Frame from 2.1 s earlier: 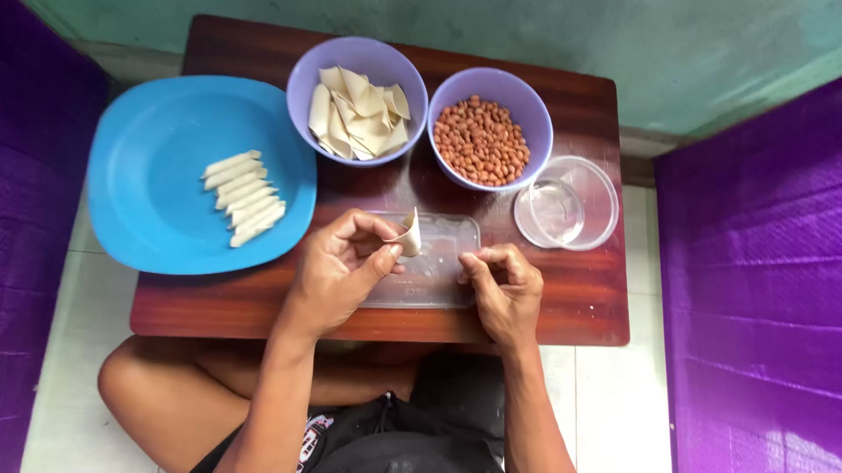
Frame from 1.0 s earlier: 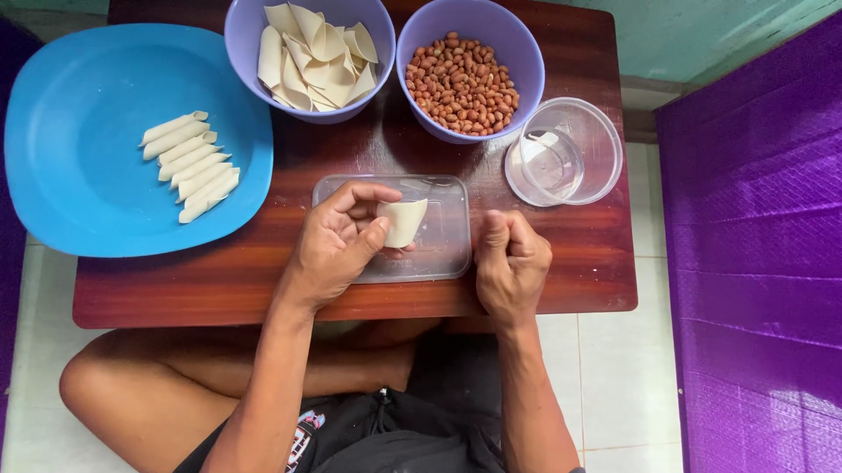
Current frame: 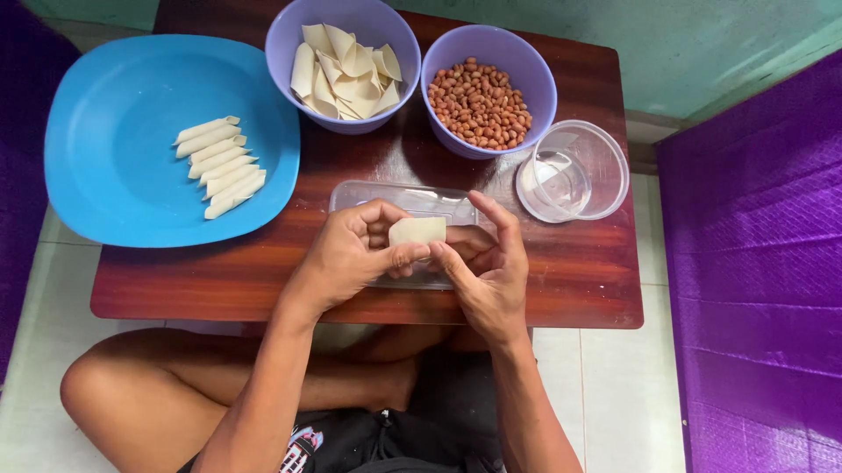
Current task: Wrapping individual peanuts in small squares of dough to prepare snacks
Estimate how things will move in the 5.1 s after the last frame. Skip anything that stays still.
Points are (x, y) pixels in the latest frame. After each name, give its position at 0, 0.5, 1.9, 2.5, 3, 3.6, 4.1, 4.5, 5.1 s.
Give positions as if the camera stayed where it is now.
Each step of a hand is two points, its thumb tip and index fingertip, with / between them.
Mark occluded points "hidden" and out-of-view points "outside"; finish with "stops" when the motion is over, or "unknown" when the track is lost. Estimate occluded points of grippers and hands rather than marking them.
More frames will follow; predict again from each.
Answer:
small pale dough square: (418, 233) (425, 239) (419, 245) (415, 251) (419, 251) (415, 238) (422, 231) (419, 231) (413, 249)
left hand: (423, 250)/(420, 223) (418, 233)/(422, 236) (426, 243)/(422, 234) (429, 247)/(424, 235) (422, 232)/(427, 235) (410, 222)/(421, 220) (422, 235)/(422, 244) (422, 239)/(410, 258) (424, 239)/(428, 234)
right hand: (435, 249)/(475, 194) (431, 245)/(476, 188) (438, 242)/(481, 188) (448, 237)/(478, 191) (449, 235)/(478, 190) (423, 251)/(466, 189) (442, 238)/(489, 187) stops

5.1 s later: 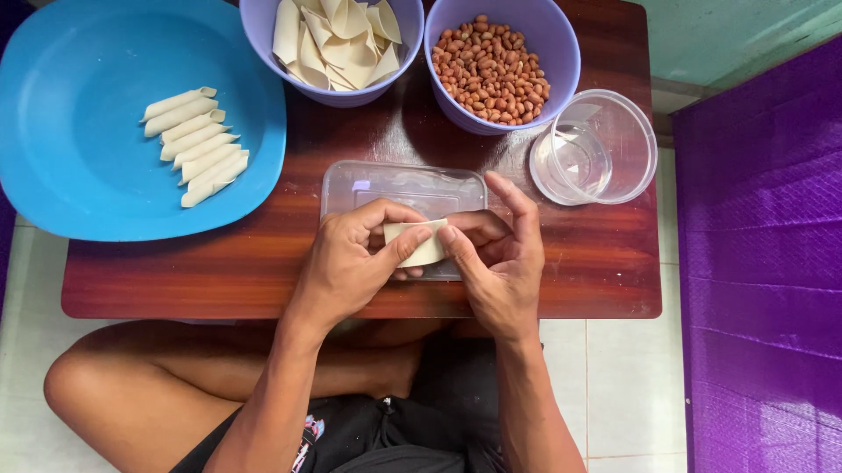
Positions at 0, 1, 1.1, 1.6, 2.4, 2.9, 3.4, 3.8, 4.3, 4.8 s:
small pale dough square: (417, 242) (423, 246) (423, 248) (428, 243) (432, 253) (427, 241) (426, 232) (420, 230) (423, 240) (416, 247)
left hand: (429, 231)/(433, 225) (427, 231)/(430, 221) (424, 228)/(433, 218) (427, 232)/(433, 218) (433, 236)/(447, 220) (415, 228)/(416, 205) (421, 232)/(420, 213) (416, 226)/(416, 218) (426, 244)/(418, 234) (415, 222)/(420, 226)

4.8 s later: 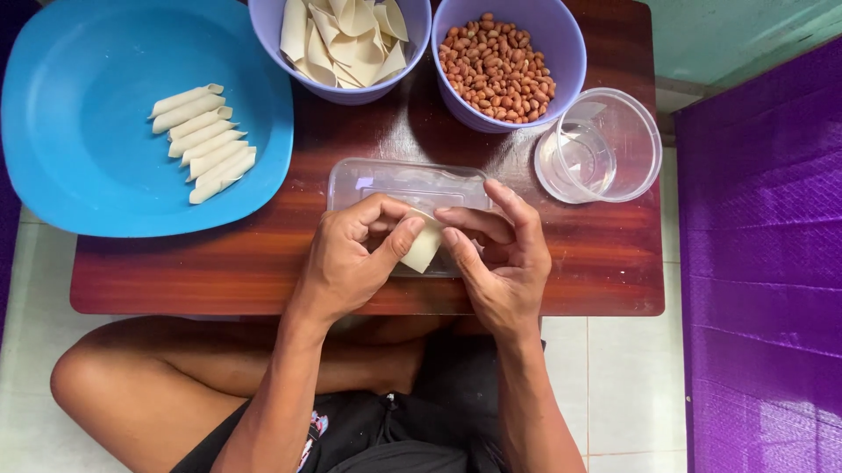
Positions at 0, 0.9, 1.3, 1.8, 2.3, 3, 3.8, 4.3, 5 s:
small pale dough square: (422, 243) (417, 240) (426, 221) (434, 239) (430, 242) (430, 239) (434, 237) (427, 244) (434, 247)
left hand: (422, 218)/(427, 223) (416, 220)/(421, 227) (419, 230)/(415, 223) (428, 226)/(434, 211) (425, 225)/(433, 219) (427, 221)/(438, 210) (429, 223)/(437, 208) (428, 220)/(437, 212) (433, 229)/(448, 206)

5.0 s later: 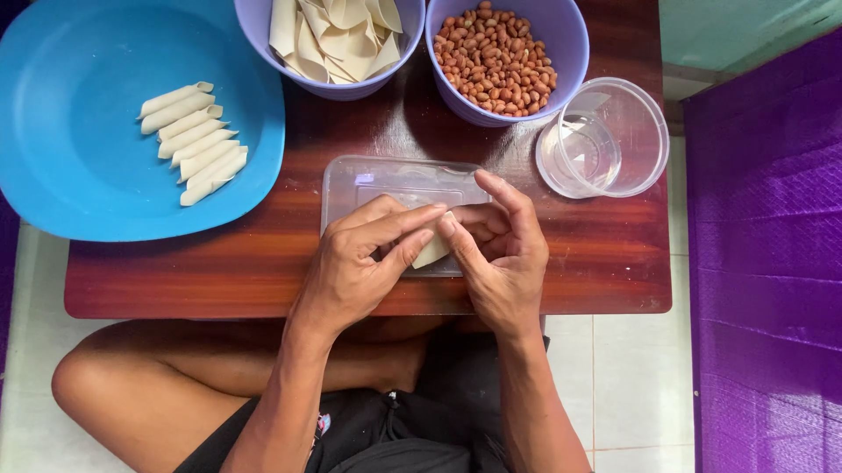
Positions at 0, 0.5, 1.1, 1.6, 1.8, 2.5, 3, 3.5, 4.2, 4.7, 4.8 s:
small pale dough square: (432, 248) (432, 228) (436, 219) (428, 223) (428, 227) (425, 225) (425, 224) (427, 233) stops
left hand: (430, 230)/(446, 207) (413, 225)/(408, 179) (420, 238)/(421, 228) (415, 253)/(414, 195) (419, 252)/(413, 199) (411, 243)/(411, 208) (413, 247)/(409, 203) (412, 256)/(413, 211) (416, 257)/(412, 218) stops
right hand: (447, 226)/(483, 175) (450, 227)/(487, 174) (467, 220)/(480, 167) (445, 240)/(463, 182) (447, 238)/(462, 181) (448, 222)/(453, 170) (436, 247)/(461, 181) (439, 253)/(462, 182) stops

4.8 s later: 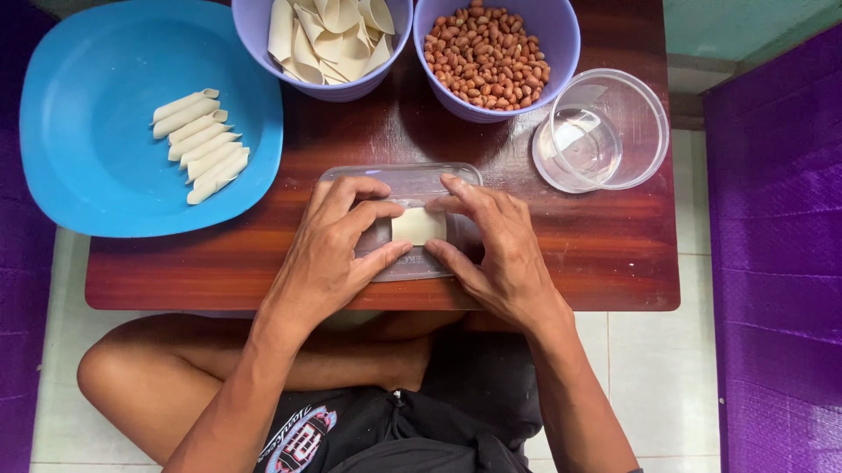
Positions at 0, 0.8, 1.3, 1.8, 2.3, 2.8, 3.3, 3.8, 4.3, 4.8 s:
left hand: (405, 244)/(403, 212) (407, 244)/(404, 211) (408, 244)/(403, 214) (400, 234)/(405, 214) (409, 241)/(406, 198) (395, 219)/(404, 200) (415, 242)/(411, 198) (402, 217)/(400, 167) (476, 92)/(480, 77) (441, 32)/outside
right hand: (431, 244)/(445, 175) (431, 242)/(445, 176) (431, 240)/(445, 176) (434, 235)/(448, 175) (442, 222)/(456, 163) (436, 232)/(451, 172) (440, 229)/(453, 171) (475, 209)/(490, 175) (515, 176)/(505, 205) (497, 68)/(486, 66)

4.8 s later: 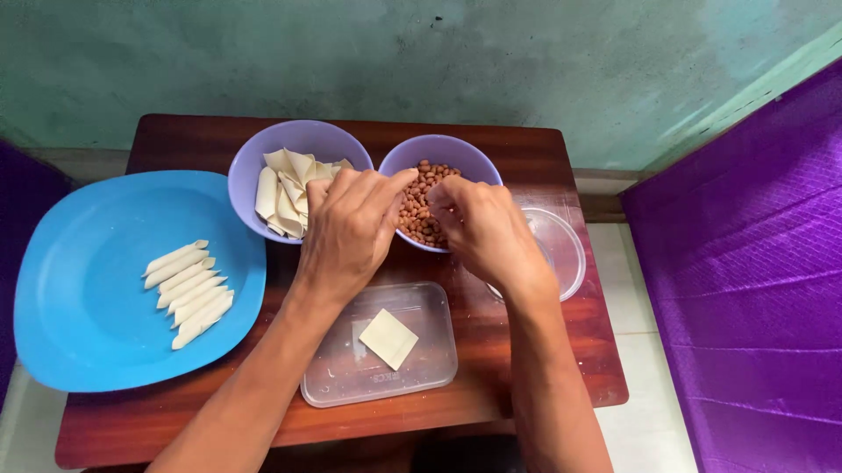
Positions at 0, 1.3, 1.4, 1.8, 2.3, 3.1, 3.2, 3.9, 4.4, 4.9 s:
reddish-brown peanut: hidden hidden hidden hidden (417, 312) (395, 355) (395, 354) hidden hidden hidden
left hand: (398, 198)/(418, 177) (399, 206)/(415, 188) (397, 204)/(413, 187) (397, 203)/(413, 189) (393, 280)/(396, 274) (389, 362)/(389, 351) (390, 360)/(388, 352) (386, 357)/(387, 350) (386, 356)/(388, 352) (386, 351)/(380, 359)
right hand: (445, 214)/(436, 212) (429, 209)/(422, 189) (432, 217)/(423, 195) (424, 217)/(416, 187) (424, 316)/(429, 265) (406, 358)/(402, 317) (405, 366)/(401, 319) (398, 358)/(396, 313) (399, 354)/(399, 306) (409, 343)/(410, 303)

